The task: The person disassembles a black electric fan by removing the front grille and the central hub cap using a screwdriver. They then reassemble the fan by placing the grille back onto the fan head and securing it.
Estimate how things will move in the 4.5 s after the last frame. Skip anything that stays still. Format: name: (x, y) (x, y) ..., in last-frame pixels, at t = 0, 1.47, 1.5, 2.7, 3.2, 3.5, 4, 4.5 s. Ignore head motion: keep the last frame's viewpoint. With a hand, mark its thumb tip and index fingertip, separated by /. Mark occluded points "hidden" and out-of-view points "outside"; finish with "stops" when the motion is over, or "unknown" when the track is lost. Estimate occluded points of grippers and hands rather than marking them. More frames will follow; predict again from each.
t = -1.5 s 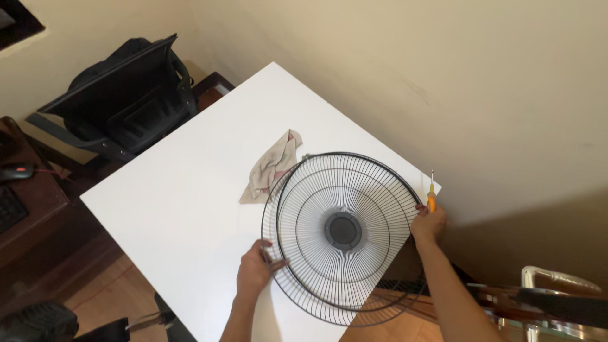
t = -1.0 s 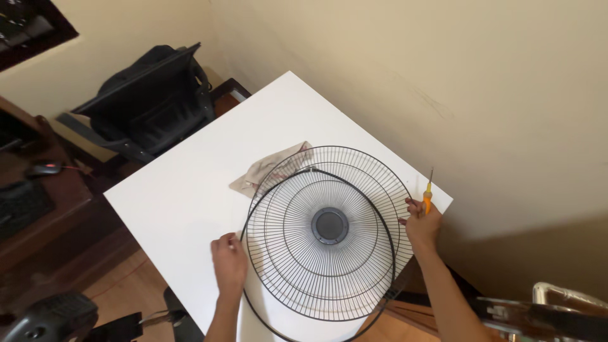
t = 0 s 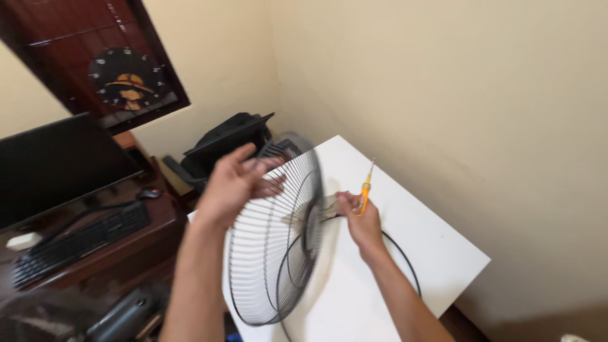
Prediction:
black wire front fan grille: (280, 233) (325, 215) (325, 217) (288, 215) (354, 267) (368, 280) (362, 288) (358, 280)
black fan grille rim ring: (349, 288) (349, 288) (349, 288) (349, 288) (349, 288) (365, 284) (356, 272) (359, 259)
orange-handled screwdriver: (367, 188) (406, 171) (408, 173) (391, 182) (441, 218) (456, 235) (438, 247) (413, 221)
left hand: (260, 165)/(251, 145) (318, 240)/(305, 215) (325, 249)/(309, 220) (219, 179)/(229, 161) (271, 228)/(280, 236) (301, 284)/(292, 274) (288, 265)/(287, 266) (293, 254)/(295, 253)
right hand: (342, 197)/(342, 201) (387, 171)/(383, 180) (387, 172)/(384, 181) (363, 187)/(378, 193) (421, 229)/(429, 230) (437, 248)/(444, 247) (422, 257)/(433, 265) (408, 227)/(414, 240)

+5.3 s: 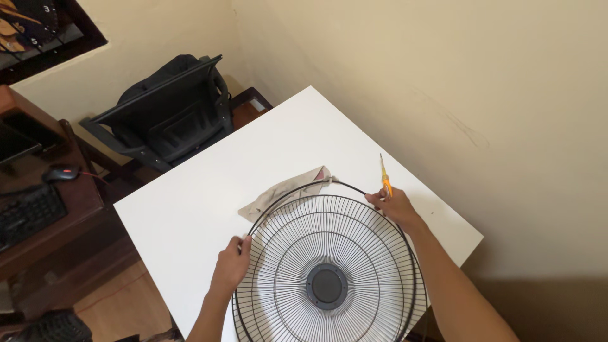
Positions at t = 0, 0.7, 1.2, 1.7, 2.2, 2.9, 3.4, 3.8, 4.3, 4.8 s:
black wire front fan grille: (326, 283) (325, 279) (325, 272) (319, 265) (319, 259) (319, 256) (312, 248) (312, 253) (310, 254) (306, 274)
black fan grille rim ring: (324, 276) (327, 284) (327, 287) (321, 285) (324, 280) (330, 284) (315, 290) (310, 297) (307, 305) (296, 330)
orange-handled screwdriver: (386, 179) (396, 194) (415, 215) (433, 238) (432, 241) (433, 252) (418, 289) (423, 297) (410, 311) (424, 312)
left hand: (249, 238)/(245, 250) (246, 240)/(241, 251) (240, 244)/(238, 256) (236, 247)/(233, 260) (235, 256)/(235, 269) (234, 263)/(234, 275) (241, 282)/(233, 288) (262, 314)/(246, 312) (267, 317)/(243, 314) (250, 339)/(224, 318)
right hand: (365, 196)/(376, 202) (380, 215)/(389, 218) (398, 238)/(412, 239) (402, 251)/(416, 260) (400, 258)/(412, 262) (403, 273)/(416, 273) (384, 301)/(397, 303) (379, 306)/(397, 299) (364, 320)/(380, 316) (383, 317)/(401, 326)

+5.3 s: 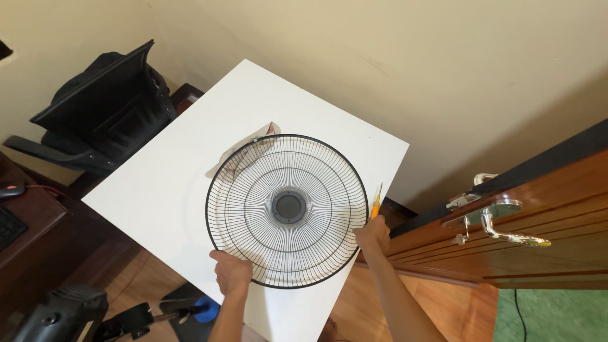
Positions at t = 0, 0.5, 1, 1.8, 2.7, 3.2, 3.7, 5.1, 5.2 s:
black wire front fan grille: (288, 209) (292, 210) (292, 210) (291, 213) (248, 177) (200, 240) (181, 283) outside outside
black fan grille rim ring: (287, 211) (294, 215) (294, 212) (294, 212) (252, 180) (195, 242) (170, 288) outside outside
orange-handled screwdriver: (376, 203) (350, 144) (315, 126) (304, 125) (251, 65) (94, 158) (242, 185) (272, 257) (272, 257)
left hand: (248, 263)/(218, 257) (217, 203)/(209, 206) (222, 193)/(214, 193) (228, 182)/(225, 180) (170, 127)/(168, 106) (140, 141)/(110, 123) (79, 197)/(56, 179) unknown
right hand: (353, 230)/(371, 224) (342, 165)/(353, 164) (315, 147)/(325, 142) (299, 146)/(307, 147) (247, 114)/(262, 104) (132, 186)/(149, 169) (246, 185)/(262, 196) outside outside

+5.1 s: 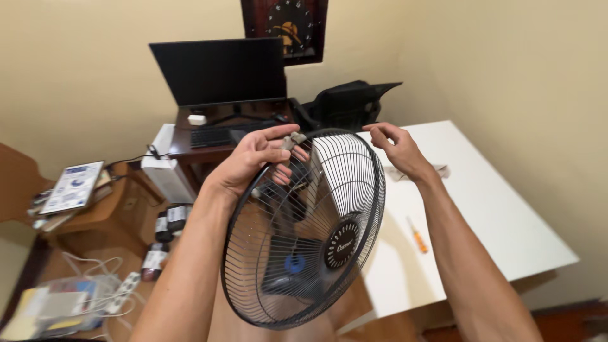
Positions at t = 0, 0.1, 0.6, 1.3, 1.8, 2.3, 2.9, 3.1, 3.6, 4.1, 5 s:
black wire front fan grille: (309, 231) (283, 232) (221, 220) (220, 196) (231, 186) (228, 182) (231, 177) stops
black fan grille rim ring: (304, 229) (278, 230) (223, 216) (226, 193) (236, 183) (233, 180) (236, 175) stops
left hand: (285, 154)/(296, 126) (251, 157)/(268, 127) (177, 172)/(190, 165) (225, 140)/(231, 138) (240, 143)/(245, 139) (238, 139)/(242, 136) (246, 137)/(253, 137) (249, 138)/(256, 139) (247, 139)/(255, 137) (245, 147)/(252, 141) (246, 150)/(255, 140)
right hand: (372, 131)/(366, 130) (348, 142)/(343, 140) (256, 197)/(272, 200) (252, 185)/(257, 201) (264, 185)/(273, 193) (266, 203)/(275, 209) (263, 201)/(272, 206) (267, 206)/(277, 209) (269, 205)/(277, 205) (272, 214)/(282, 215) (273, 210)/(279, 213)

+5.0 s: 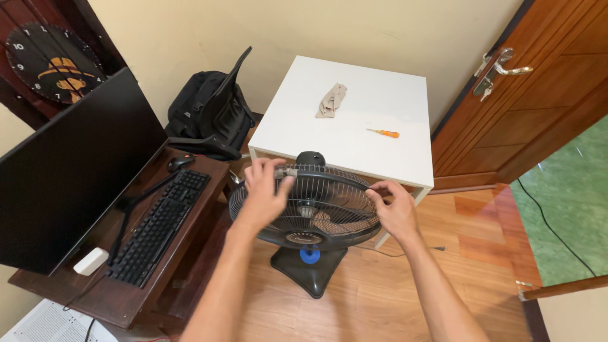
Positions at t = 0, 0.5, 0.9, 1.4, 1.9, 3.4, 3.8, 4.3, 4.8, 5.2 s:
black wire front fan grille: (306, 215) (303, 207) (300, 208) (294, 211) (283, 208) (280, 199) (282, 185) (296, 170) (310, 170) (320, 167)
black fan grille rim ring: (307, 209) (304, 202) (301, 203) (295, 206) (282, 203) (280, 192) (280, 177) (295, 162) (311, 161) (324, 159)
left hand: (288, 183)/(284, 167) (346, 178)/(348, 170) (341, 185)/(344, 170) (358, 220)/(366, 211) (314, 248)/(320, 240) (309, 245)/(330, 230) (303, 239)/(307, 234) (307, 229)/(306, 224) (304, 230)/(305, 222) (289, 227)/(292, 221)
right hand: (369, 192)/(373, 189) (380, 198)/(378, 188) (381, 209)/(380, 193) (383, 209)/(380, 202) (372, 221)/(372, 208) (360, 227)/(356, 217) (359, 225)/(358, 218) (337, 226)/(334, 220) (335, 226)/(333, 223) (319, 232)/(317, 224)

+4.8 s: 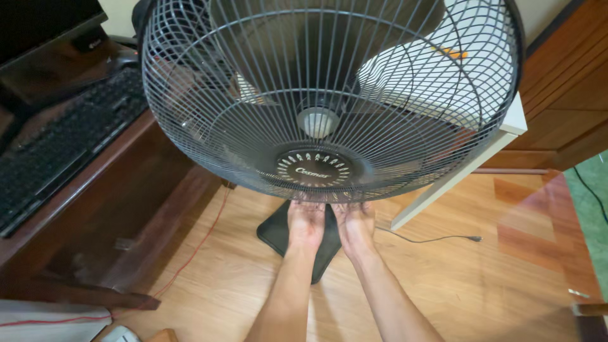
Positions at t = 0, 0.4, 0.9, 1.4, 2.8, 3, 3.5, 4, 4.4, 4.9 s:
black wire front fan grille: (323, 95) (340, 95) (339, 101) (340, 95) (324, 135) (326, 150) (292, 154) (287, 162) (214, 134) (198, 144)
black fan grille rim ring: (328, 81) (349, 81) (346, 86) (345, 80) (328, 124) (331, 139) (294, 146) (287, 150) (210, 119) (203, 126)
left hand: (300, 191)/(304, 181) (279, 186)/(284, 177) (245, 181)/(245, 170) (245, 176)/(241, 164) (159, 135)/(174, 124) (166, 137)/(182, 136) (130, 103)/(151, 91) (159, 108)/(169, 104) (103, 72)/(105, 33) (91, 48)/(92, 12)
right hand: (350, 190)/(348, 184) (323, 197)/(322, 185) (279, 196)/(281, 184) (267, 187)/(262, 176) (207, 202)/(211, 191) (198, 204)/(208, 200) (60, 131)/(75, 113) (64, 21)/(85, 30) outside outside

